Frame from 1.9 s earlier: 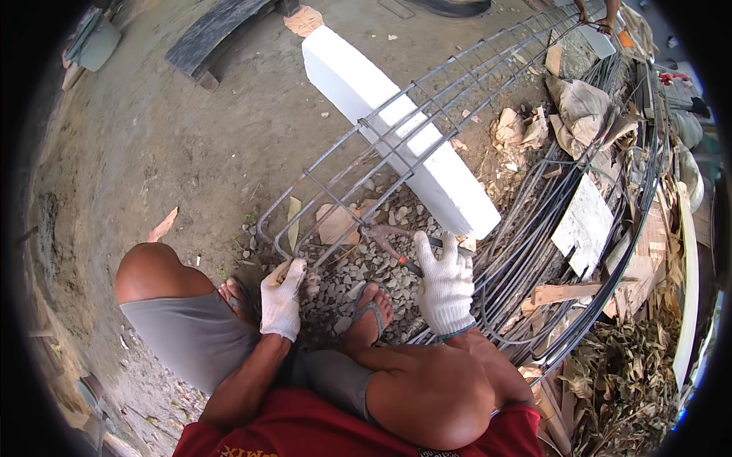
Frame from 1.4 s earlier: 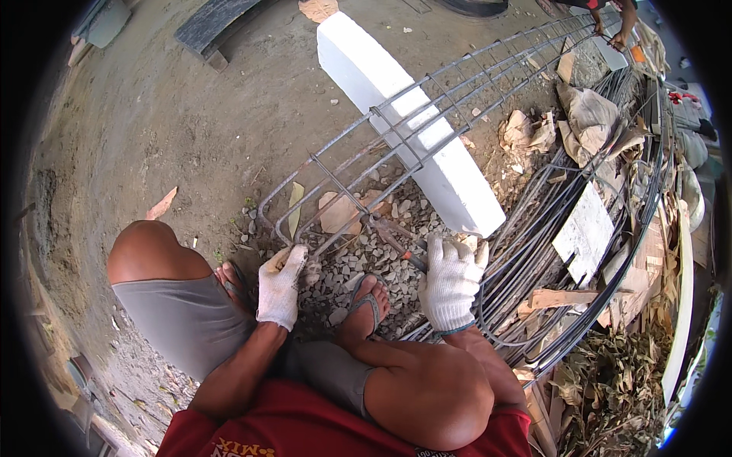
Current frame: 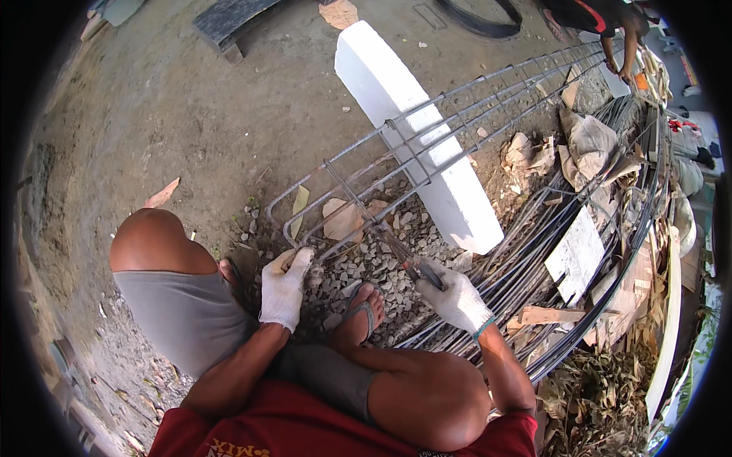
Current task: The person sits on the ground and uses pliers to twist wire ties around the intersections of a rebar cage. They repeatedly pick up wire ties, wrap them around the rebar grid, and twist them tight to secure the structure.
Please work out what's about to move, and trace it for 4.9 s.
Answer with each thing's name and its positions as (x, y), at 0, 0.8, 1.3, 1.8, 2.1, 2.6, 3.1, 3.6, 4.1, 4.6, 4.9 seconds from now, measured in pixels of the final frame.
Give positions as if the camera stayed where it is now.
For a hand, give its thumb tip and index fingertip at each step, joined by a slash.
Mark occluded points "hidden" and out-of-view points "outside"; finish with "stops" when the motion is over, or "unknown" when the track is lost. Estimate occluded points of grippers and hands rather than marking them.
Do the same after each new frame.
rusty pincer pliers: (406, 257) (410, 264) (412, 243) (414, 216) (415, 242) (405, 254) (411, 257) (462, 327) (574, 283) (415, 257) (413, 252)
right hand: (423, 284)/(423, 263) (413, 288)/(415, 265) (439, 275)/(421, 251) (449, 239)/(442, 230) (454, 250)/(440, 235) (447, 277)/(441, 276) (443, 275)/(434, 267) (492, 311)/(501, 285) (559, 281)/(568, 247) (428, 280)/(435, 256) (433, 274)/(436, 249)

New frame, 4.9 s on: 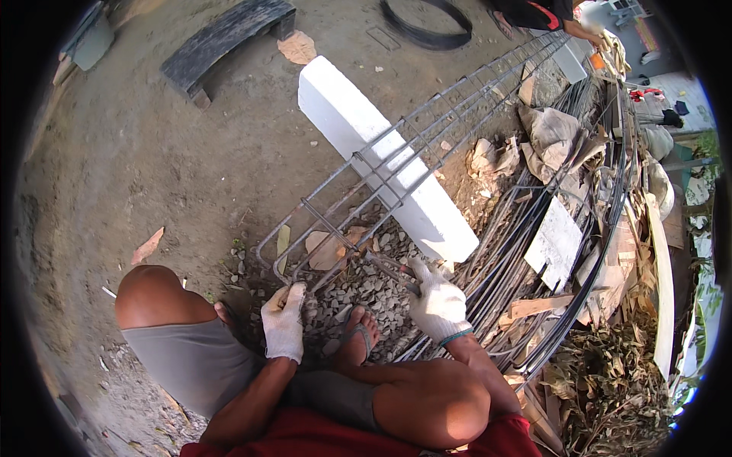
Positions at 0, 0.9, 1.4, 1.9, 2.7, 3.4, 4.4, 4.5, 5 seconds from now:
rusty pincer pliers: (396, 271) (392, 267) (400, 254) (389, 273) (392, 277) (391, 277) (383, 288) (375, 306) (420, 294)
left hand: (298, 286)/(305, 290) (302, 288)/(308, 294) (304, 287)/(310, 296) (301, 288)/(308, 293) (302, 285)/(304, 281) (298, 285)/(305, 291) (295, 287)/(300, 290) (298, 287)/(304, 289) (325, 328)/(330, 323)
right hand: (418, 288)/(417, 264) (422, 285)/(423, 266) (434, 254)/(434, 243) (403, 295)/(410, 295) (401, 295)/(415, 272) (406, 305)/(416, 271) (387, 304)/(377, 317) (380, 315)/(372, 322) (438, 311)/(443, 302)

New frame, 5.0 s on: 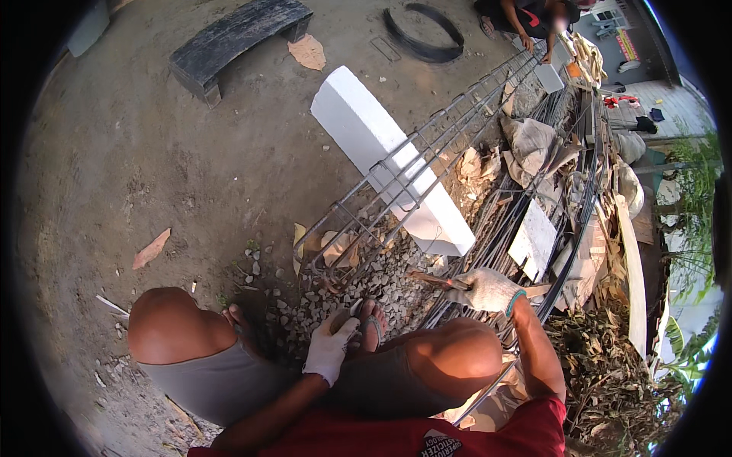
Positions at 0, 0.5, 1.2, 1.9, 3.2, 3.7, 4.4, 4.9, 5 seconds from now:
rusty pincer pliers: (440, 282) (408, 336) (449, 222) stops
thin wire tie: hidden hidden (394, 298) (400, 271) (416, 261) (412, 233) (407, 194) stops
left hand: (353, 320)/(353, 315) (353, 325)/(364, 320) (396, 305)/(395, 302) (395, 281)/(386, 281) (415, 291)/(418, 239) (408, 210)/(398, 209) stops
right hand: (451, 296)/(450, 290) (428, 331)/(422, 327) (450, 246)/(467, 219) (417, 276)/(415, 274) (426, 266)/(422, 258) (461, 223)/(462, 216) (434, 194)/(432, 190) (424, 195)/(423, 195) (419, 195)/(421, 197)

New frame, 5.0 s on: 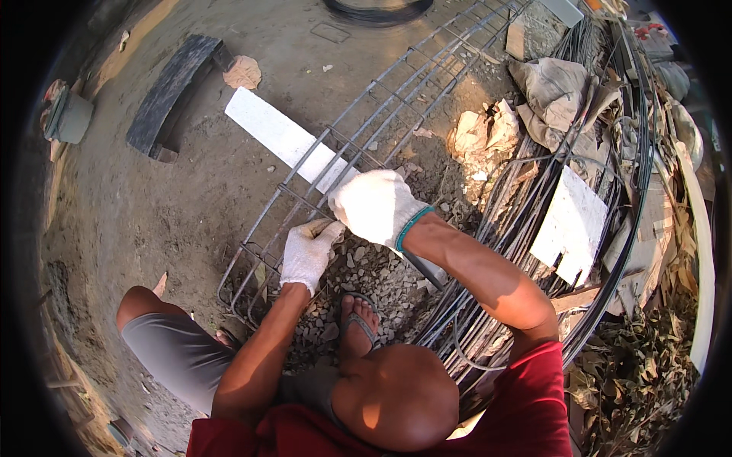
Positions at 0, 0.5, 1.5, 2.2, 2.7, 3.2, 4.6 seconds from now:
thin wire tie: (334, 215) (343, 226) (334, 229) (340, 227) (341, 228) hidden (341, 228)
right hand: (344, 209)/(354, 209) (357, 243)/(355, 233) (332, 263)/(332, 234) (335, 258)/(337, 243) (329, 259)/(332, 248) (323, 245)/(326, 246) (346, 235)/(344, 229)

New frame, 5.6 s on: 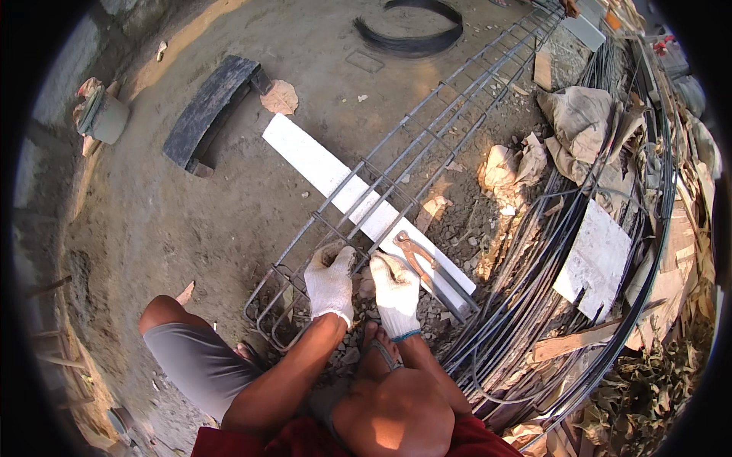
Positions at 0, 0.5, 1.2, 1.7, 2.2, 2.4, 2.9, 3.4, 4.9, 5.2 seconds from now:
rusty pincer pliers: (430, 270) (430, 270) (430, 270) (430, 270) (429, 266) (426, 269) (414, 297) (422, 288) (416, 284) (410, 280)
thin wire tie: (364, 256) (368, 253) (366, 258) (371, 252) (372, 253) (371, 252) (376, 255) (380, 258) (379, 257) (372, 254)
left hand: (349, 247)/(346, 244) (357, 251)/(344, 251) (349, 264)/(349, 256) (367, 257)/(362, 256) (367, 257)/(368, 261) (367, 256)/(367, 261) (368, 256)/(365, 258) (370, 257)/(368, 257) (371, 255)/(369, 260) (367, 250)/(367, 259)
right hand: (374, 264)/(375, 260) (375, 264)/(375, 257) (378, 263)/(378, 258) (377, 258)/(380, 263) (440, 305)/(452, 265) (438, 302)/(444, 272) (423, 329)/(424, 301) (442, 313)/(429, 286) (425, 305)/(435, 294) (422, 300)/(428, 291)

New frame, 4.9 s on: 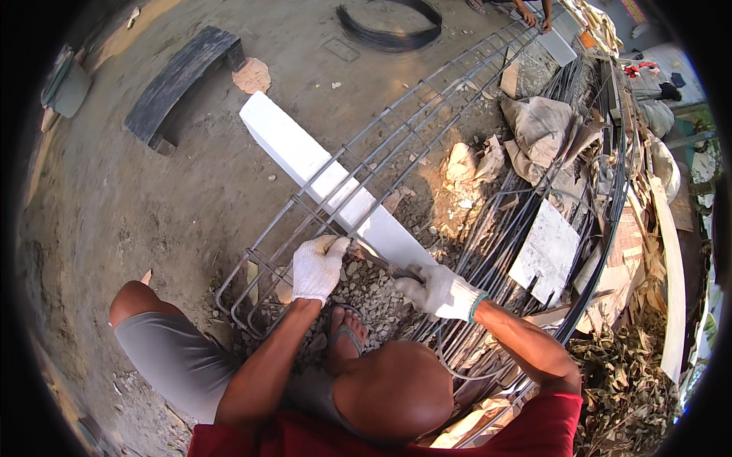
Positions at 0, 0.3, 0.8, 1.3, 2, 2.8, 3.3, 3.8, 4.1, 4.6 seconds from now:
rusty pincer pliers: (389, 267) (383, 264) (389, 258) (386, 274) (387, 263) (396, 269) (382, 273) (412, 274) (408, 256) (410, 247)
left hand: (344, 240)/(340, 245) (339, 235)/(337, 244) (342, 235)/(336, 243) (342, 234)/(335, 243) (335, 237)/(333, 243) (344, 234)/(339, 243) (338, 236)/(334, 250) (342, 246)/(333, 244) (309, 226)/(299, 219) (311, 116)/(300, 104)
right hand: (400, 287)/(406, 277) (397, 282)/(399, 274) (413, 283)/(418, 250) (399, 293)/(392, 278) (399, 295)/(415, 267) (404, 299)/(418, 277) (395, 304)/(398, 280) (418, 304)/(422, 278) (411, 287)/(426, 253) (429, 115)/(432, 96)

